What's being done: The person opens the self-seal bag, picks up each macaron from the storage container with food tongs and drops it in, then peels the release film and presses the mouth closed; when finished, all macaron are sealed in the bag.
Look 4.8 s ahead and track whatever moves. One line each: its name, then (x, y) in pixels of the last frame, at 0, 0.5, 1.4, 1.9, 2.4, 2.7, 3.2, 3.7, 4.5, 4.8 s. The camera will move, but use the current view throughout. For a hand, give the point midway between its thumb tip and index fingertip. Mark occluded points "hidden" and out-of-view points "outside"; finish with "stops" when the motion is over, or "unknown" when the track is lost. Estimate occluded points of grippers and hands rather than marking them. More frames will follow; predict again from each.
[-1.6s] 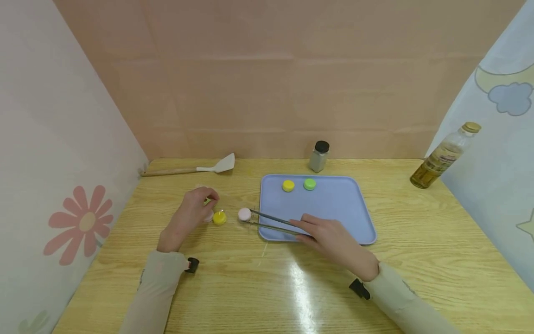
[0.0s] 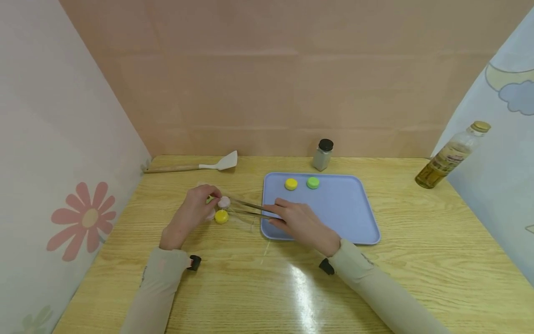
metal food tongs: (256, 210) (266, 216) (335, 218) (339, 213) (328, 205) (322, 201) (321, 200) (321, 208) (289, 227) (278, 224)
yellow macaron: (291, 185) (291, 185) (291, 185) (291, 185) (291, 185) (291, 185) (291, 184) (287, 189) (253, 215) (243, 213)
right hand: (269, 217) (284, 224) (355, 232) (356, 227) (345, 218) (339, 212) (336, 211) (337, 220) (308, 238) (295, 234)

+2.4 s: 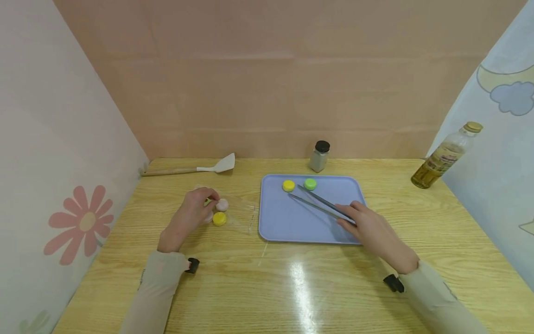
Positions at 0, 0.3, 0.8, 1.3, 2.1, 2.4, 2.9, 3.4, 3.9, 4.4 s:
metal food tongs: (325, 206) (319, 202) (318, 201) (318, 208) (286, 228) (276, 225) (266, 216) (266, 215) (272, 218) (297, 222)
yellow macaron: (289, 186) (289, 186) (288, 185) (284, 191) (250, 217) (240, 214) (234, 207) stops
right hand: (342, 218) (336, 213) (333, 212) (334, 220) (306, 239) (292, 235) (281, 225) (280, 225) (289, 228) (314, 232)

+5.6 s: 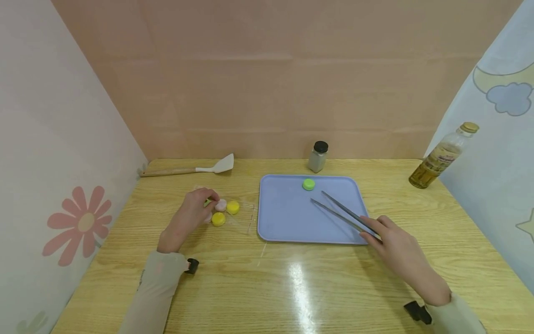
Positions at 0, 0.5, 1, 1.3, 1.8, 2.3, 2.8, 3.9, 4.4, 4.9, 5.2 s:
metal food tongs: (348, 216) (343, 208) (337, 203) (336, 202) (336, 206) (326, 218) (297, 228) (267, 228) (266, 228) (279, 228) (290, 225)
green macaron: (309, 185) (309, 185) (309, 185) (309, 184) (306, 187) (292, 198) (260, 214) (231, 218) stops
right hand: (367, 231) (360, 222) (352, 214) (351, 214) (353, 218) (341, 229) (315, 239) (282, 235) (282, 236) (293, 236) (308, 236)

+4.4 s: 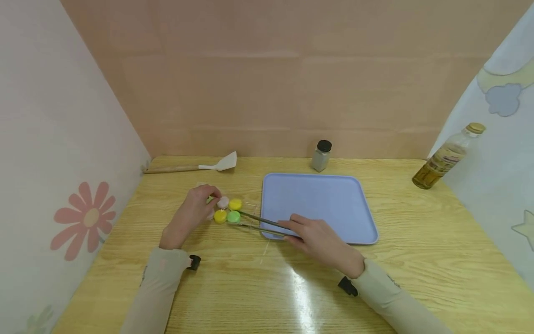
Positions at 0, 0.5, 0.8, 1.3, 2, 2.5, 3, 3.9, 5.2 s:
metal food tongs: (269, 226) (281, 228) (293, 224) (327, 217) (377, 218) (409, 216) (408, 220) (420, 236) (420, 236)
left hand: (222, 201) (222, 201) (222, 202) (223, 202) (222, 202) (221, 203) (222, 203) (223, 203) (238, 191)
right hand: (284, 235) (296, 236) (311, 236) (346, 230) (397, 233) (428, 233) (427, 237) (400, 233) (244, 254)

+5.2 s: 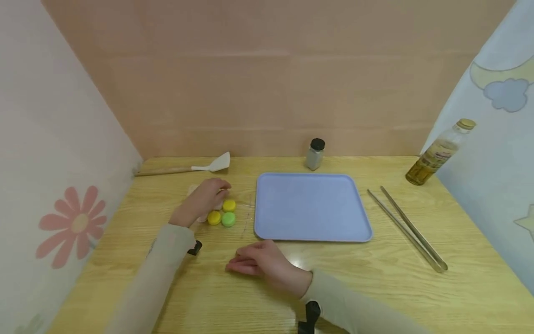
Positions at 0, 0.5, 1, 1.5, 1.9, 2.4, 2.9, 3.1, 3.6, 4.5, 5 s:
clear self-seal bag: (223, 212) (223, 212) (224, 213) (222, 217) (227, 220) (249, 230) (286, 242) (294, 242) (304, 252) (311, 252) (309, 249)
green macaron: (228, 219) (228, 219) (228, 219) (229, 221) (233, 219) (261, 239) (298, 247) (310, 249) (322, 260) (329, 259) (327, 259)
left hand: (232, 191) (240, 194) (242, 196) (232, 189) (226, 185) (228, 194) (245, 216) (255, 223) (274, 230) (286, 236) (287, 235)
right hand: (239, 256) (225, 239) (227, 235) (229, 238) (239, 237) (276, 239) (316, 233) (326, 231) (335, 231) (343, 235) (342, 233)

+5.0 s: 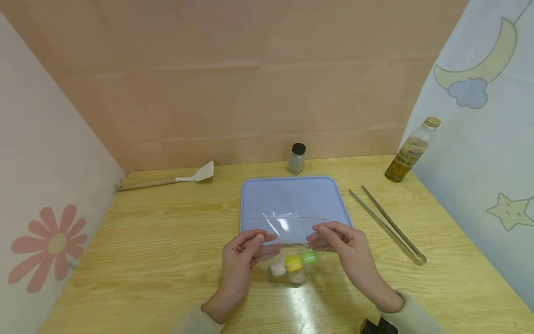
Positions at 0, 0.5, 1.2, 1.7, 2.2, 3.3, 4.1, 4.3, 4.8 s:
clear self-seal bag: (290, 250) (290, 250) (285, 256) (284, 256) stops
right hand: (322, 231) (329, 222) (265, 230) (263, 228) (264, 232) (264, 234) (265, 234) (265, 232) (267, 227)

